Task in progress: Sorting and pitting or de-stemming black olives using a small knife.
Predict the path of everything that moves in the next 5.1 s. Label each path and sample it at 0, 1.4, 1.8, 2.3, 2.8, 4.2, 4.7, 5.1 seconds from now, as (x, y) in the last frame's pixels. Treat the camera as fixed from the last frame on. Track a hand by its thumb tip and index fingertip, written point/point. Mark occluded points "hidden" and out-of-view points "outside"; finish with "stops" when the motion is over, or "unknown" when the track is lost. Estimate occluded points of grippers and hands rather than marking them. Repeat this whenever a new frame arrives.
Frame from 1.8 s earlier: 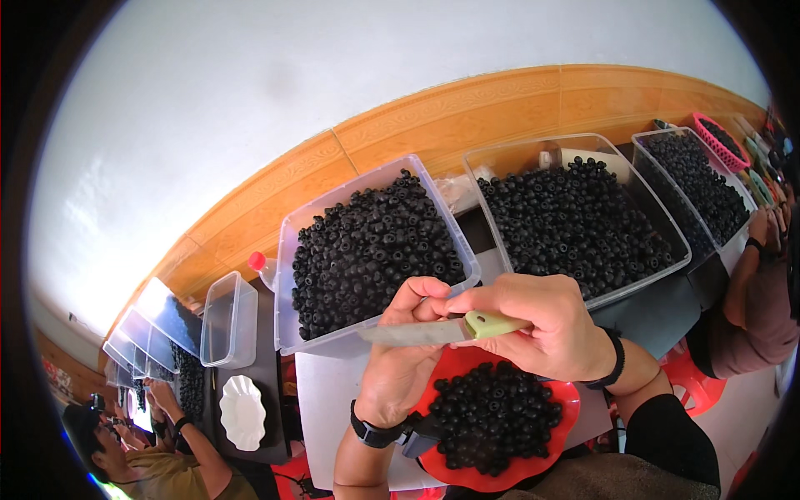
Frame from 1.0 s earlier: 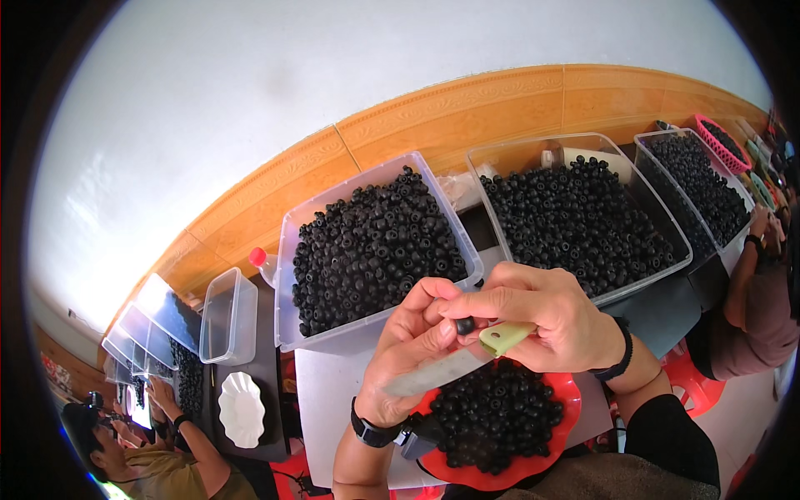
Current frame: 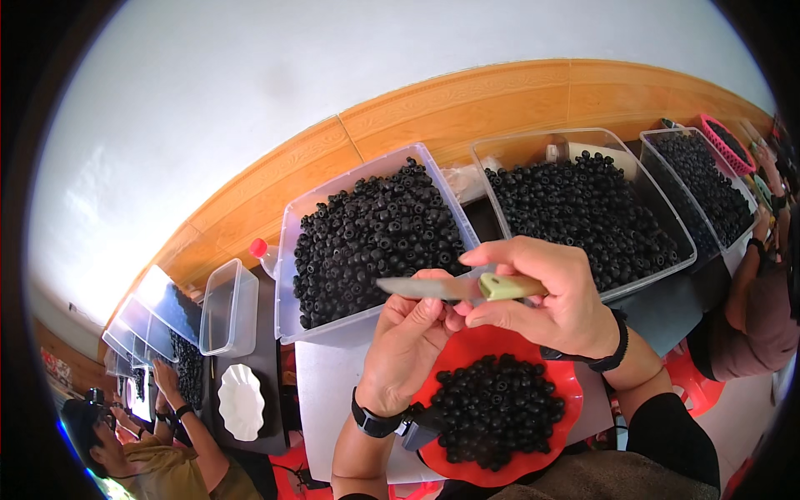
small knife with pale green handle: (468, 289) (462, 301) (483, 248) (467, 308) (482, 263) hidden hidden (573, 202)
black olive: (451, 301) (434, 290) (445, 322) (436, 293) (440, 308) hidden hidden hidden
left hand: (432, 292)/(449, 281) (420, 288)/(425, 286) (427, 316)/(426, 304) (425, 296)/(424, 293) (423, 306)/(425, 297) unknown
right hand: (472, 321)/(474, 269) (472, 325)/(489, 291) (488, 280)/(514, 261) (478, 330)/(496, 298) (486, 293)/(510, 272) unknown

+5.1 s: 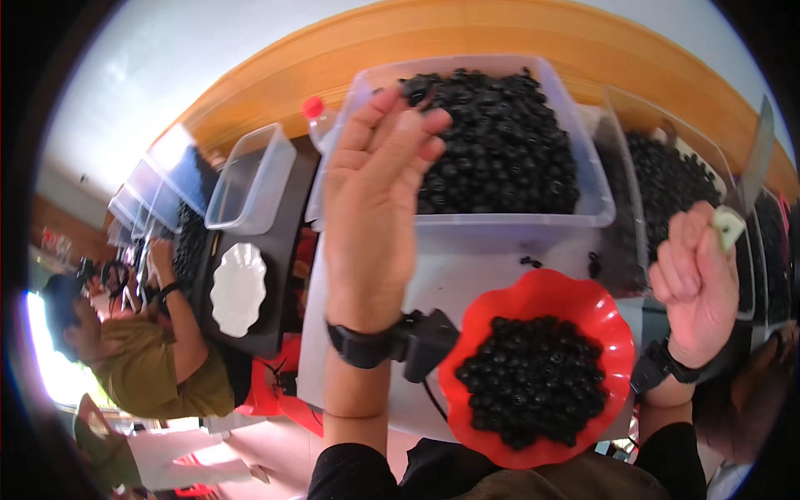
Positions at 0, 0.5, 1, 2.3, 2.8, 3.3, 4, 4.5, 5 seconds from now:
small knife with pale green handle: (740, 206) (773, 216) (767, 257) (625, 248) (650, 238) (635, 255) (615, 265) (684, 200) (606, 259)
black olive: hidden hidden hidden (603, 258) (581, 240) (577, 221) (582, 236) (589, 277) (591, 277)
left hand: (403, 119)/(406, 95) (585, 272)/(591, 262) (549, 354)/(545, 342) (599, 263)/(609, 236) (566, 237)/(590, 216) (563, 234)/(571, 205) (575, 242)/(571, 219) (593, 287)/(588, 200) (607, 275)/(590, 202)
right hand: (705, 225)/(686, 232) (763, 192)/(724, 181) (743, 249)/(712, 231) (624, 284)/(625, 249) (659, 270)/(660, 248) (641, 288)/(655, 260) (615, 299)/(643, 262) (677, 229)/(693, 226) (612, 299)/(626, 266)

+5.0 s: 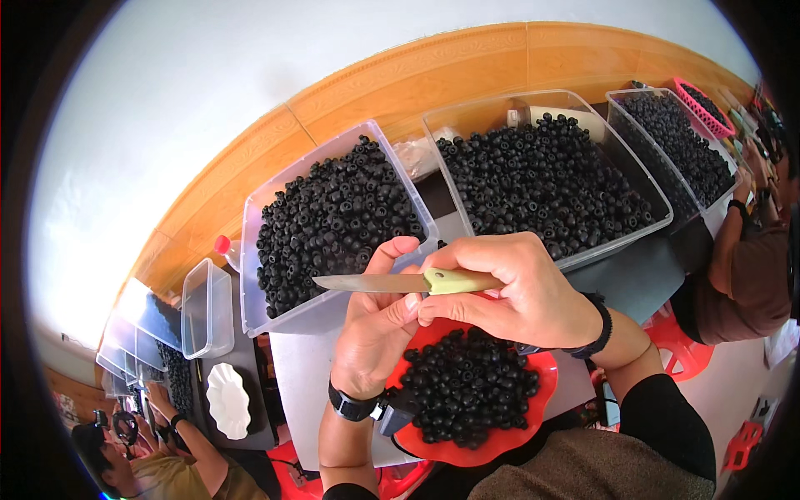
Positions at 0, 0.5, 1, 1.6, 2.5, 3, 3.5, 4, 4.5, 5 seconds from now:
small knife with pale green handle: (415, 282) (429, 265) (435, 262) (436, 245) (463, 232) (477, 246) (439, 293) (434, 313) (428, 261) (425, 257)
black olive: (422, 297) (408, 283) (415, 275) hidden hidden hidden hidden hidden hidden hidden
black olive: hidden hidden hidden hidden hidden (454, 274) (438, 268) (413, 263) (392, 247) (399, 272)
left hand: (420, 294)/(408, 239) (397, 285)/(396, 234) (395, 275)/(395, 236) (336, 286)/(338, 266) (469, 345)/(466, 332) (441, 293)/(438, 240) (429, 279)/(439, 262) (394, 265)/(414, 249) (378, 260)/(397, 236) (380, 271)/(391, 251)
right hand: (437, 309)/(440, 278) (441, 302)/(460, 266) (441, 284)/(461, 260) (456, 269)/(470, 244) (486, 250)/(492, 236) (475, 284)/(467, 242) (449, 280)/(428, 248) (442, 287)/(409, 258) (440, 282)/(450, 246) (444, 282)/(449, 245)

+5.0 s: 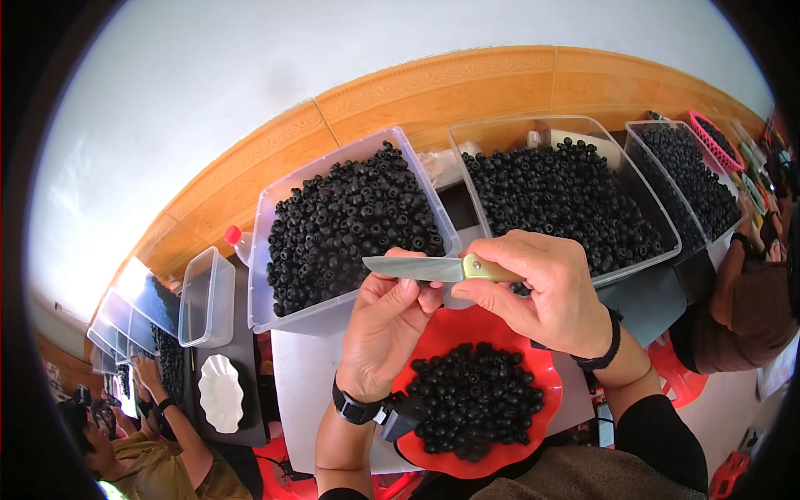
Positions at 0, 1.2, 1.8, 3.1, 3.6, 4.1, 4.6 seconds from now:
small knife with pale green handle: (452, 269) (443, 279) (455, 253) (464, 253) (452, 282) (482, 244) (483, 244)
black olive: (424, 281) (453, 296) (463, 302) (430, 297) (461, 299) (411, 298) hidden
left hand: (406, 279)/(417, 260) (440, 293)/(442, 261) (449, 298)/(451, 267) (418, 302)/(410, 288) (442, 299)/(437, 283) (390, 298)/(393, 281) (401, 352)/(406, 343)
right hand: (468, 295)/(478, 259) (459, 314)/(454, 285) (469, 291)/(460, 296) (476, 284)/(492, 256) (465, 314)/(467, 287) (484, 284)/(484, 294) (488, 301)/(485, 295)

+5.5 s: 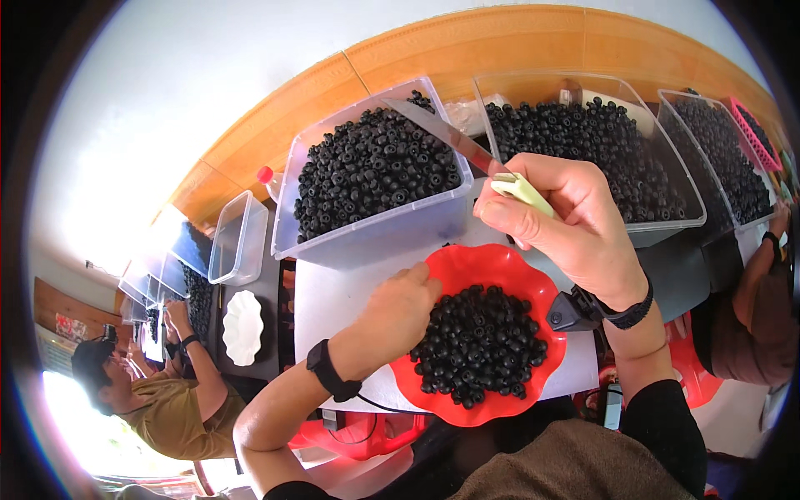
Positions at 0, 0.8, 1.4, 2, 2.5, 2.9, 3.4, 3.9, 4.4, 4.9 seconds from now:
small knife with pale green handle: (485, 162) (458, 209) (455, 209) (455, 207) (493, 164) (457, 215) (457, 218) (476, 188) (471, 190) (476, 186)
black olive: hidden (414, 188) (418, 192) (416, 190) (404, 198) (417, 195) (415, 196) (418, 202) (433, 202) (483, 248)
left hand: (426, 307)/(432, 293) (397, 194)/(413, 179) (401, 200)/(413, 190) (406, 205)/(407, 192) (387, 200)/(398, 195) (399, 207)/(410, 193) (395, 208)/(407, 195) (401, 203)/(410, 199) (418, 203)/(429, 197) (468, 240)/(473, 210)
right hand: (486, 209)/(493, 220) (470, 231)/(489, 204) (466, 234)/(482, 202) (472, 230)/(479, 199) (501, 188)/(524, 178) (469, 239)/(488, 210) (468, 242)/(486, 210) (482, 217)/(502, 192) (477, 217)/(491, 192) (478, 223)/(479, 231)

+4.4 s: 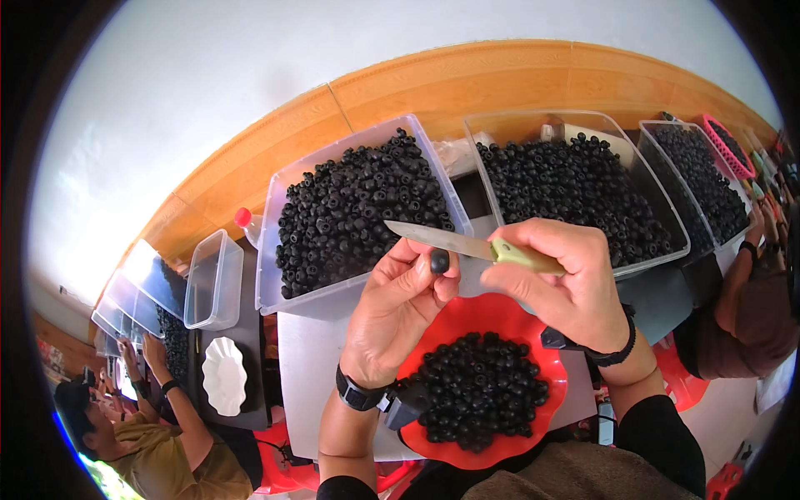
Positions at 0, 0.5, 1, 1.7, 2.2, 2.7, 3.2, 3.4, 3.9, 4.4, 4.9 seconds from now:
small knife with pale green handle: (481, 249) (490, 245) (515, 206) (556, 224) (534, 201) (483, 234) (459, 272) (461, 271) (463, 263) (481, 253) (468, 276)
black olive: (439, 260) (495, 308) hidden hidden hidden hidden hidden hidden hidden hidden hidden
black olive: hidden hidden hidden hidden (457, 258) (420, 243) (423, 249) (425, 249) (423, 247) (421, 262) (426, 256)
left hand: (423, 262)/(433, 254) (480, 300)/(479, 266) (336, 235)/(340, 204) (459, 372)/(464, 361) (445, 254)/(471, 250) (406, 243)/(427, 226) (405, 244)/(421, 235) (410, 246)/(422, 241) (407, 261)/(411, 245) (401, 257)/(406, 250) (407, 269)/(412, 253)
right hand: (490, 278)/(502, 249) (494, 286)/(491, 291) (503, 247)/(502, 259) (539, 275)/(529, 274) (529, 241)/(533, 250) (493, 259)/(502, 246) (473, 293)/(491, 263) (476, 295)/(490, 259) (481, 285)/(493, 252) (490, 281)/(508, 251) (480, 301)/(497, 265)

